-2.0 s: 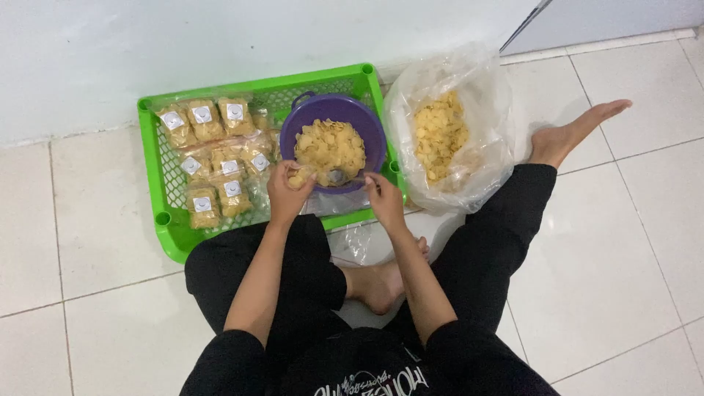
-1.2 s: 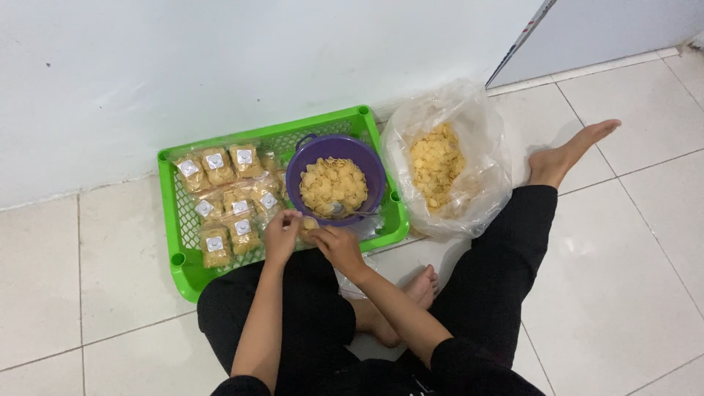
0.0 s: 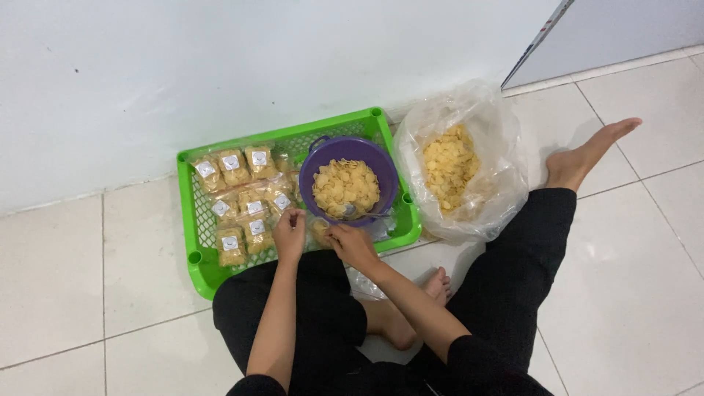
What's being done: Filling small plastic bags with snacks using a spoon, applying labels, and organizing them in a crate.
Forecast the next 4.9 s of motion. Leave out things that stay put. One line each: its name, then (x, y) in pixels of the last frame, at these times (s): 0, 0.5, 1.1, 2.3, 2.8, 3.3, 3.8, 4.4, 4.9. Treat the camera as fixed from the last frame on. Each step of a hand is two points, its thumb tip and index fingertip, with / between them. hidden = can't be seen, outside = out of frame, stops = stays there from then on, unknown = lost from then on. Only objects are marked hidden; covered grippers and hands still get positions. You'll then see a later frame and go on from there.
small zip bag of yellow chips: (320, 231) (320, 231) (319, 230) (323, 234) (319, 232) (338, 218) (344, 207) (343, 218) (347, 221)
left hand: (300, 214)/(303, 214) (306, 216)/(308, 214) (304, 213)/(307, 212) (321, 218)/(322, 212) (304, 208)/(305, 203) (334, 203)/(335, 202) (336, 198)/(339, 207) (333, 202)/(331, 209) (342, 202)/(341, 208)
right hand: (329, 237)/(328, 235) (330, 238)/(327, 233) (326, 236)/(326, 232) (326, 224)/(325, 220) (322, 227)/(327, 230) (340, 193)/(340, 192) (350, 195)/(354, 191) (352, 202)/(352, 218) (357, 202)/(354, 210)

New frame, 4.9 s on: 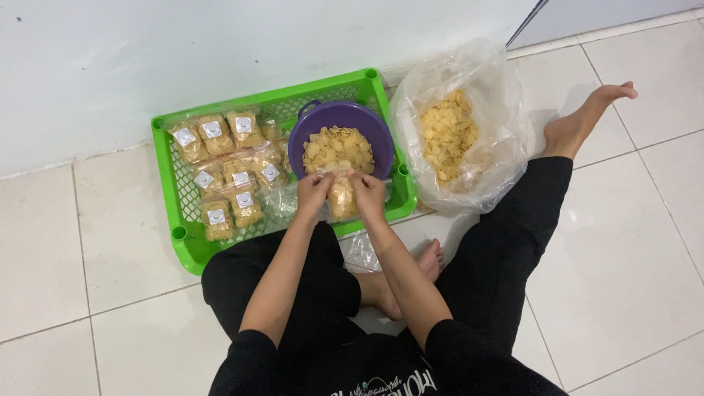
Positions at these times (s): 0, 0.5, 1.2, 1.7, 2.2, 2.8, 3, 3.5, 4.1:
small zip bag of yellow chips: (341, 195) (339, 191) (307, 207) (306, 202) (332, 183) (335, 192) (341, 192) stops
left hand: (335, 175)/(334, 180) (331, 168)/(332, 181) (289, 175)/(296, 177) (292, 173)/(301, 170) (326, 172)/(330, 164) (332, 180)/(329, 172) (339, 177)/(337, 170) (338, 173)/(337, 174) (347, 172)/(345, 177)
right hand: (352, 174)/(348, 183) (350, 173)/(346, 172) (313, 209)/(314, 206) (320, 189)/(319, 187) (333, 177)/(337, 161) (339, 175)/(336, 175) (350, 176)/(345, 173) (354, 178)/(349, 190) (358, 177)/(356, 184)

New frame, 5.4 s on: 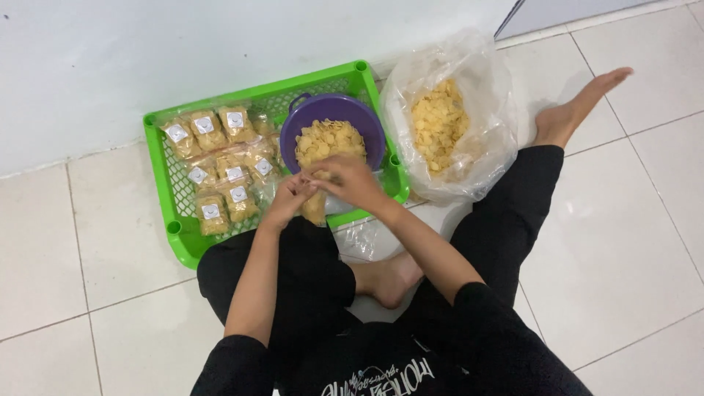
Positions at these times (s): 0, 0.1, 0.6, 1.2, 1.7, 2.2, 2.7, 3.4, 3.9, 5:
small zip bag of yellow chips: (315, 204) (314, 198) (299, 178) (306, 172) (327, 175) (345, 176) (344, 170) (341, 175) (347, 172) (352, 176)
white square logo label: hidden hidden hidden hidden (356, 146) (346, 152) (370, 124) (363, 150) (367, 148) (362, 172)
left hand: (321, 184)/(321, 180) (314, 177)/(316, 183) (282, 162)/(285, 169) (303, 154)/(299, 156) (333, 157)/(328, 158) (336, 150)/(336, 155) (356, 177)/(344, 152) (352, 186)/(348, 151) (355, 187)/(351, 160) (364, 182)/(360, 164)
right hand: (309, 184)/(307, 170) (338, 173)/(341, 172) (370, 199)/(382, 199) (390, 196)/(393, 194) (362, 148)/(358, 152) (349, 155)/(351, 160) (367, 128)/(374, 131) (352, 146)/(345, 144) (356, 140)/(351, 136) (363, 161)/(350, 128)

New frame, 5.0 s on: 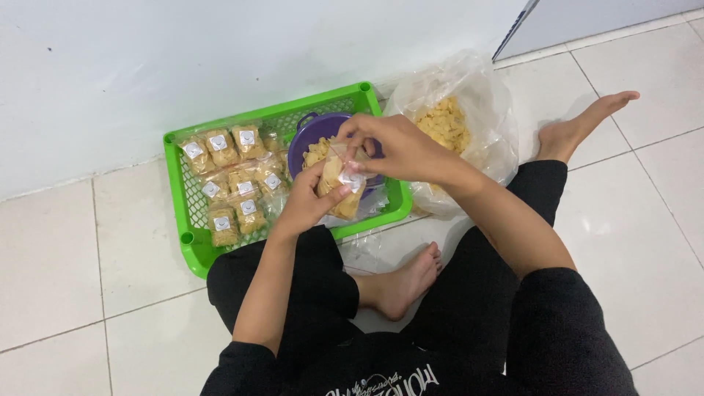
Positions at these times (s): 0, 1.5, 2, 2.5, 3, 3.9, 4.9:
small zip bag of yellow chips: (342, 184) (337, 176) (323, 178) (309, 196) (308, 192) (311, 191) (317, 194)
white square logo label: (351, 179) (340, 180) (326, 180) (311, 201) (311, 198) (313, 195) (322, 197)
left hand: (354, 189)/(352, 173) (327, 158)/(328, 155) (307, 164)/(299, 163) (306, 188)/(308, 184) (308, 184)/(311, 182) (311, 183)/(308, 183) (304, 188)/(303, 188)
right hand: (352, 169)/(338, 139) (343, 158)/(342, 155) (337, 153)/(333, 153) (316, 183)/(316, 184) (314, 181)/(313, 180) (319, 177)/(317, 178) (326, 180)/(324, 180)

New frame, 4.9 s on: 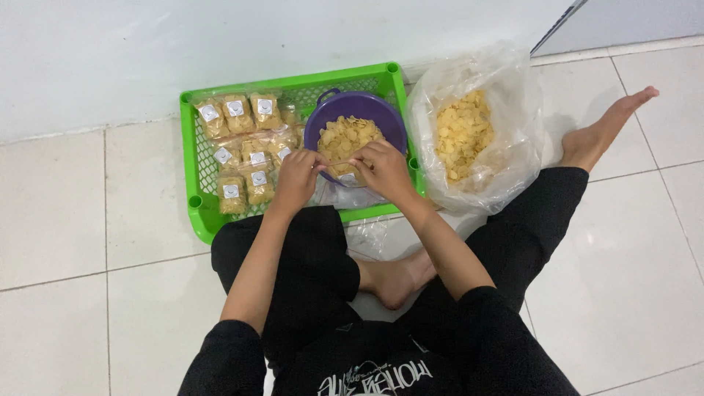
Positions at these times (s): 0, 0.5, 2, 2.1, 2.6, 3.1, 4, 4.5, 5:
small zip bag of yellow chips: (344, 174) (333, 165) (287, 191) (289, 188) stops
white square logo label: (347, 178) (333, 170) (290, 179) (291, 177) stops
empty clear zip bag: hidden hidden hidden hidden hidden hidden (379, 159) (356, 173) (376, 172)
left hand: (326, 166)/(325, 166) (308, 149)/(303, 153) (286, 177)/(280, 163) (286, 175)/(281, 164) (287, 173)/(281, 162) (305, 153)/(304, 147) (360, 153)/(355, 143) (335, 137)/(337, 141) (360, 145)/(358, 152)
right hand: (352, 160)/(350, 161) (344, 149)/(342, 149) (453, 153)/(437, 157) (485, 108)/(471, 114) (500, 104)/(495, 128) (378, 206)/(377, 198) (386, 168)/(409, 137) (386, 167)/(385, 164) (396, 163)/(397, 166)

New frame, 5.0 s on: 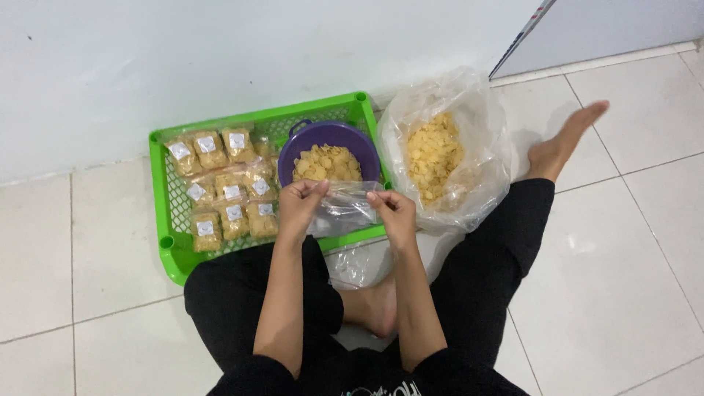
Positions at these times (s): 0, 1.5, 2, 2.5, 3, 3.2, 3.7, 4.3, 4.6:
metal spoon: (343, 201) (343, 201) (343, 201) (338, 200) (356, 184) (349, 205) (354, 212) (363, 191) (375, 174)
empty clear zip bag: (349, 204) (328, 195) (292, 201) (247, 190) (276, 223) (282, 230) (299, 230) (306, 198) (305, 200)
left hand: (330, 179)/(329, 186) (338, 205)/(330, 174) (316, 221)/(292, 178) (274, 200)/(253, 163) (303, 248)/(284, 188) (304, 232)/(284, 194) (325, 238)/(302, 206) (332, 207)/(309, 178) (331, 212)/(304, 177)
right hand: (368, 193)/(369, 195) (337, 194)/(343, 187) (350, 193)/(359, 175) (359, 192)/(364, 194) (367, 159)/(371, 159) (366, 179)/(363, 176) (359, 189)/(355, 189) (386, 176)/(373, 172) (404, 157)/(391, 155)

